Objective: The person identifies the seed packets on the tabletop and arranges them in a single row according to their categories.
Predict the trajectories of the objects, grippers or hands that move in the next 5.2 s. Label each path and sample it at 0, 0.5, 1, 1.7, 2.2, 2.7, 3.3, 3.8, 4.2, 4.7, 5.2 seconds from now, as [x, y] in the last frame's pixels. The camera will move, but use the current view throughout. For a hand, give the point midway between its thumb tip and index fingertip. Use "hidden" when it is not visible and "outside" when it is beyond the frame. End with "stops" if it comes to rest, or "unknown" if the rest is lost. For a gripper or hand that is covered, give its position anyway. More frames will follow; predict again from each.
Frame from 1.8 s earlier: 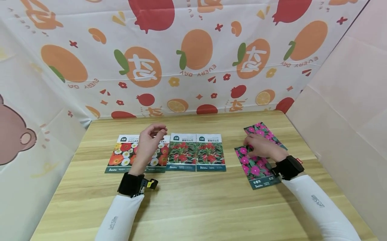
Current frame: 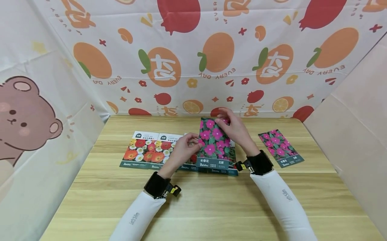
pink flower seed packet: [214, 142] [208, 137] [214, 138] [256, 149] [260, 155] [258, 156] [258, 158] [260, 163] stops
left hand: [200, 143] [193, 138] [196, 139] [190, 136] [192, 136] [192, 136] [193, 136] [189, 136] stops
right hand: [216, 116] [222, 127] [226, 131] [262, 145] [267, 150] [265, 153] [266, 154] [291, 142] [287, 147] [290, 147] [289, 135]

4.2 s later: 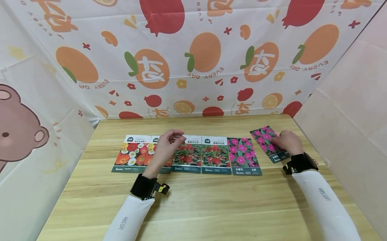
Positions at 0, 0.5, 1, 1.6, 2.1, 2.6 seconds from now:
pink flower seed packet: [270, 143] [271, 143] [269, 139] [230, 139] [228, 140] [255, 141]
left hand: [180, 137] [180, 137] [181, 137] [195, 143] [215, 148] [211, 145]
right hand: [278, 143] [280, 143] [279, 132] [240, 132] [239, 134] [268, 135]

